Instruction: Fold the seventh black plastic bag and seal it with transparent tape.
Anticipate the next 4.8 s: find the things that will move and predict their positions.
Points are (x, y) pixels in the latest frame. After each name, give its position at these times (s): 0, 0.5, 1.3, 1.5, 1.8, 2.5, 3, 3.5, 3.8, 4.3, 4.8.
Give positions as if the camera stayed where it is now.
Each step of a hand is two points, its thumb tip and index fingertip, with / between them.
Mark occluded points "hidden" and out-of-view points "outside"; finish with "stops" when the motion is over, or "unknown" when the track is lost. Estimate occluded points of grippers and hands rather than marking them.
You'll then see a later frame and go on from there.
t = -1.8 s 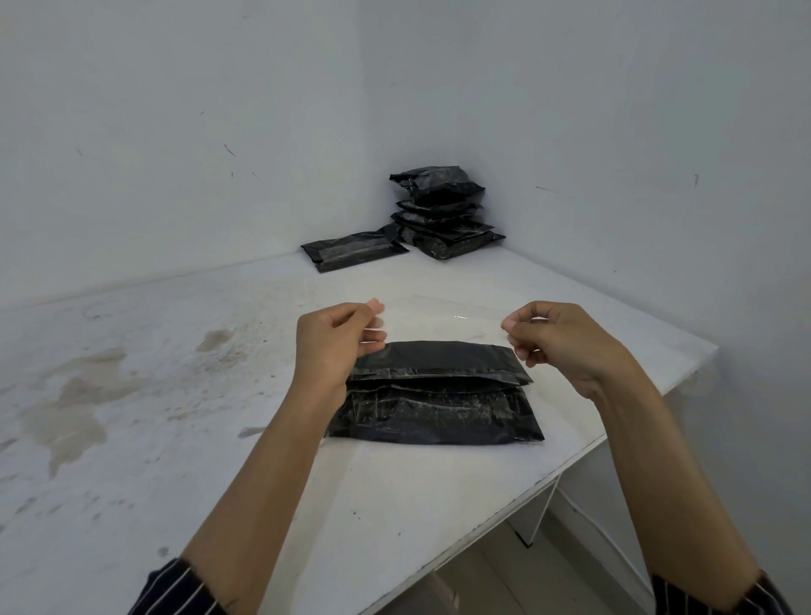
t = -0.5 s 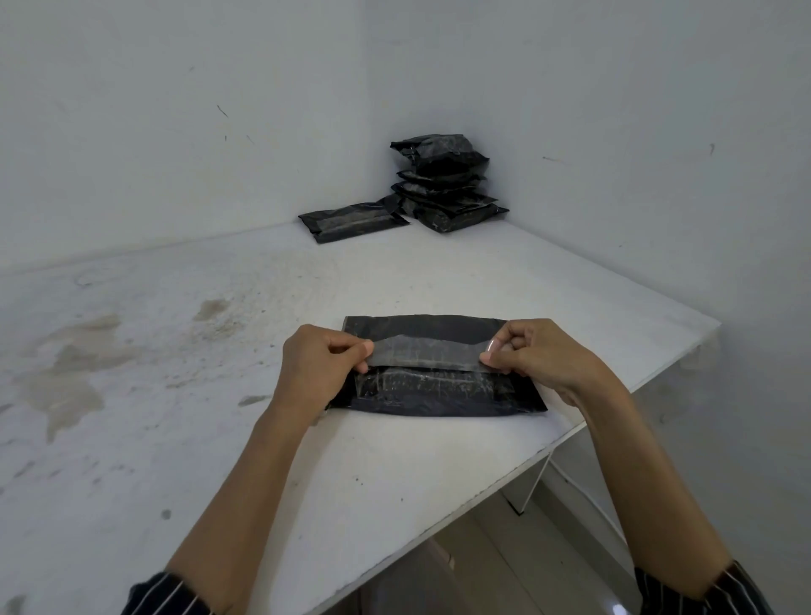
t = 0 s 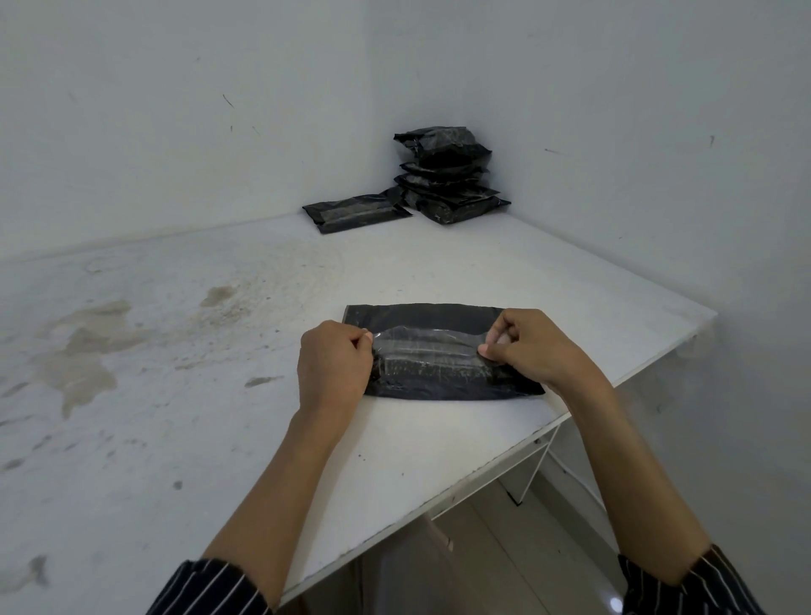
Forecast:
flat black plastic bag: (433, 351) (433, 351) (433, 351) (433, 351) (433, 351) (433, 351) (415, 356) (411, 304) (380, 237) (359, 198) (352, 205)
strip of transparent tape: (427, 345) (431, 350) (426, 352) (426, 352) (426, 352) (426, 352) (418, 353) (421, 299) (390, 235) (364, 198) (356, 205)
left hand: (363, 325)/(367, 338) (368, 327)/(355, 339) (434, 366)/(380, 315) (439, 369)/(348, 320) (435, 367)/(431, 331) (415, 328)/(384, 298) (334, 322)/(313, 319) (370, 308)/(362, 300) (347, 252)/(337, 245) (328, 213)/(294, 198) (329, 222)/(318, 214)
right hand: (478, 346)/(487, 347) (487, 342)/(515, 345) (447, 357)/(473, 320) (455, 353)/(508, 327) (432, 373)/(420, 344) (458, 328)/(487, 310) (503, 323)/(501, 321) (488, 275)/(491, 272) (444, 250)/(447, 237) (414, 209)/(420, 194) (405, 202)/(405, 199)

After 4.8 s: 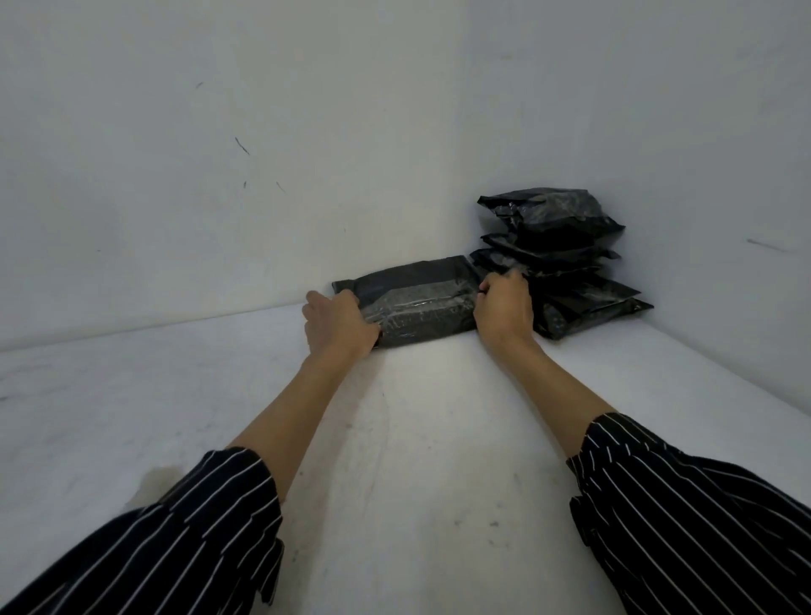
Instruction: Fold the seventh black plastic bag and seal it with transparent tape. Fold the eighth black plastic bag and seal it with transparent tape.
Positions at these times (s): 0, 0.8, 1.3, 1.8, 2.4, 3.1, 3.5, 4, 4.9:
strip of transparent tape: (416, 301) (412, 317) stops
left hand: (373, 320)/(358, 305) (275, 353)/(267, 352) outside unknown
right hand: (487, 293)/(487, 286) (396, 317)/(406, 331) outside unknown

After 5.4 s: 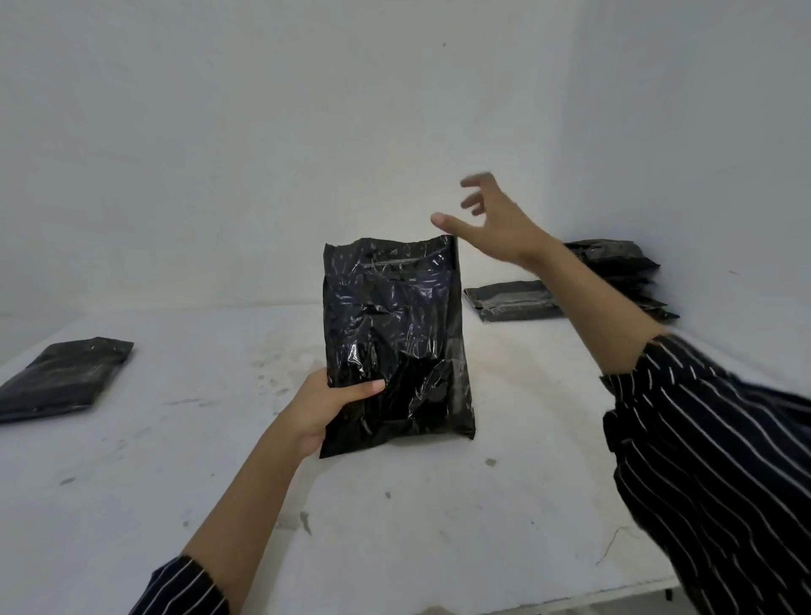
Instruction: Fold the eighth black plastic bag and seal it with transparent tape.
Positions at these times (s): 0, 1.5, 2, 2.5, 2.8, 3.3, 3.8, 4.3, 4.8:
glossy black plastic bag: (395, 342) (419, 345) (424, 348) (425, 352) (426, 353) (426, 355) (436, 362) (451, 408) (452, 418)
left hand: (383, 385)/(379, 368) (378, 302)/(379, 308) (365, 280)/(356, 321) (342, 285)/(353, 309) (344, 283)/(358, 303) (351, 307)/(372, 294) (376, 337)/(381, 296) (409, 371)/(400, 348) (445, 367)/(444, 356)
right hand: (435, 215)/(459, 189) (468, 315)/(474, 332) (488, 317)/(496, 335) (502, 318)/(497, 332) (497, 291)/(494, 305) (489, 321)/(487, 303) (519, 344)/(489, 295) (508, 367)/(498, 353) (451, 360)/(438, 355)

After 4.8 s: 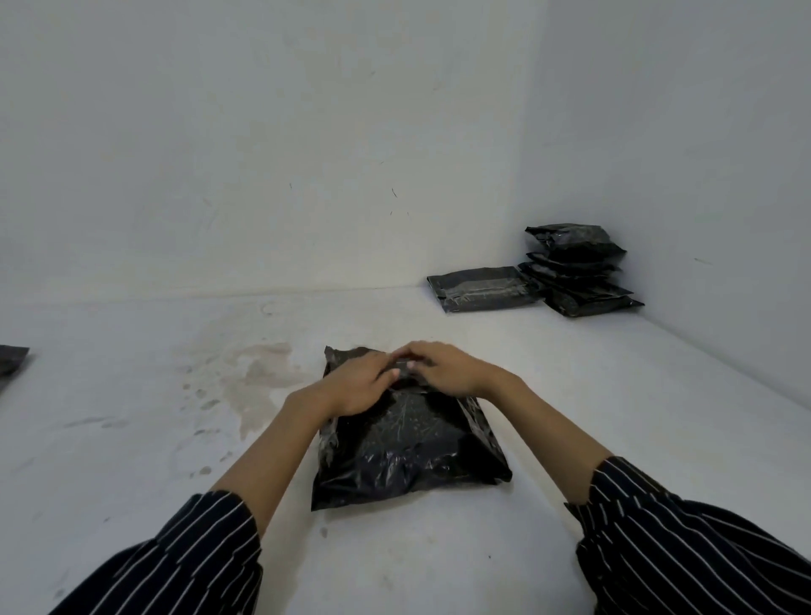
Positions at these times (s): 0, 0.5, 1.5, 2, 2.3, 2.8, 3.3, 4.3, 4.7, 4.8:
glossy black plastic bag: (408, 425) (403, 414) (403, 415) (405, 440) (405, 438) (406, 438) (406, 438) (418, 436) (486, 444) (511, 443)
left hand: (399, 369)/(400, 355) (353, 363)/(325, 353) (335, 360)/(330, 358) (322, 418)/(336, 411) (300, 428)/(341, 427) (344, 418)/(339, 397) (343, 425)/(336, 395) (452, 471)/(428, 385) (522, 474)/(501, 390) (547, 474)/(522, 392)
right hand: (407, 361)/(394, 354) (431, 356)/(449, 347) (466, 345)/(463, 345) (478, 396)/(471, 392) (490, 411)/(472, 408) (483, 398)/(475, 390) (487, 414)/(471, 408) (457, 426)/(448, 391) (576, 447)/(562, 434) (634, 464)/(617, 456)

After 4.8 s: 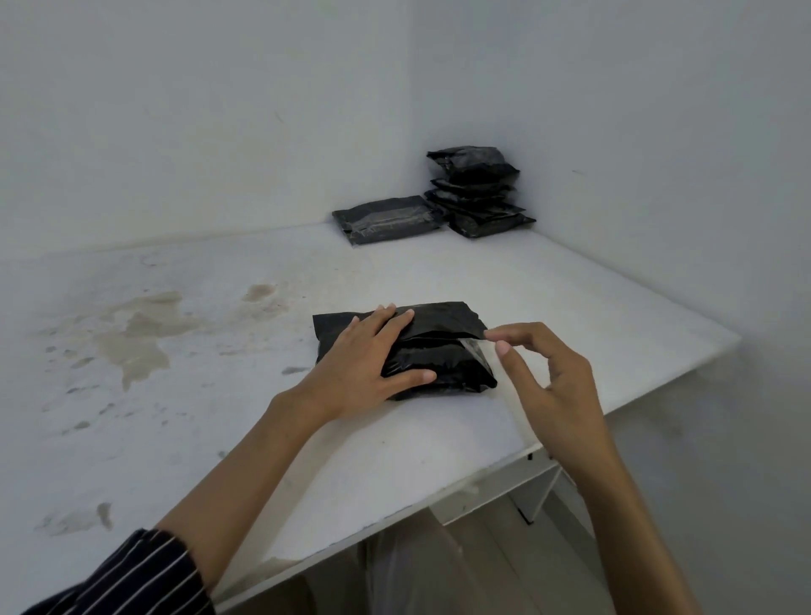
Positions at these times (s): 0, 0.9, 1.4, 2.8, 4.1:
glossy black plastic bag: (405, 349) (526, 340) stops
left hand: (435, 368)/(415, 303) (548, 361)/(527, 306) (540, 363)/(528, 312) stops
right hand: (500, 344)/(487, 339) (716, 363)/(733, 379) (733, 397)/(718, 392) (702, 441)/(664, 417) (723, 374)/(727, 381)

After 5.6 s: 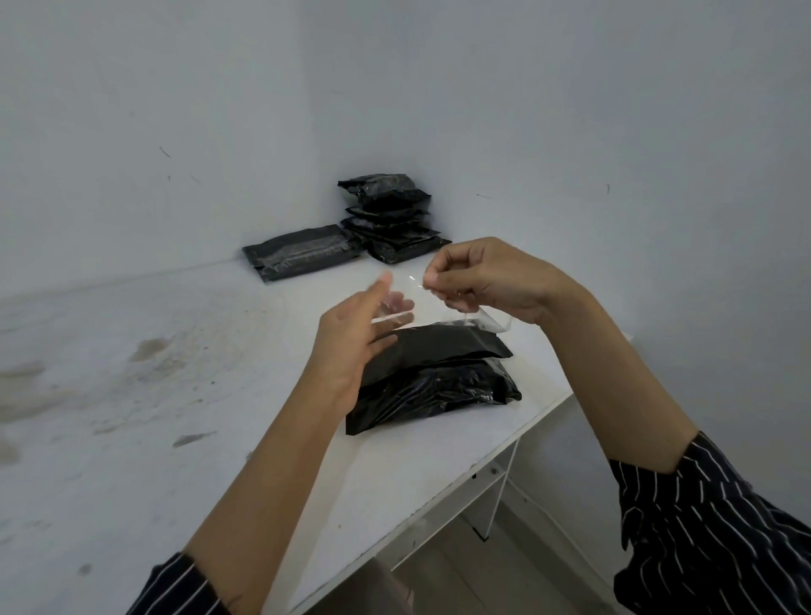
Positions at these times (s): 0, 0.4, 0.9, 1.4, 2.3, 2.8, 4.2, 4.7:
strip of transparent tape: (437, 302) (427, 307) (368, 271) (402, 257) (432, 331) (432, 353) (430, 361) (423, 366)
left hand: (384, 271)/(410, 304) (376, 269)/(390, 277) (344, 247)/(364, 257) (368, 210)/(392, 223) (381, 314)/(391, 327) (386, 346)/(394, 357) (453, 381)/(418, 334) (444, 395)/(353, 367)
right hand: (426, 285)/(430, 288) (440, 316)/(421, 280) (444, 314)/(441, 296) (412, 277)/(394, 302) (475, 332)/(483, 336) (480, 349)/(488, 354) (448, 364)/(449, 336) (475, 353)/(485, 382)

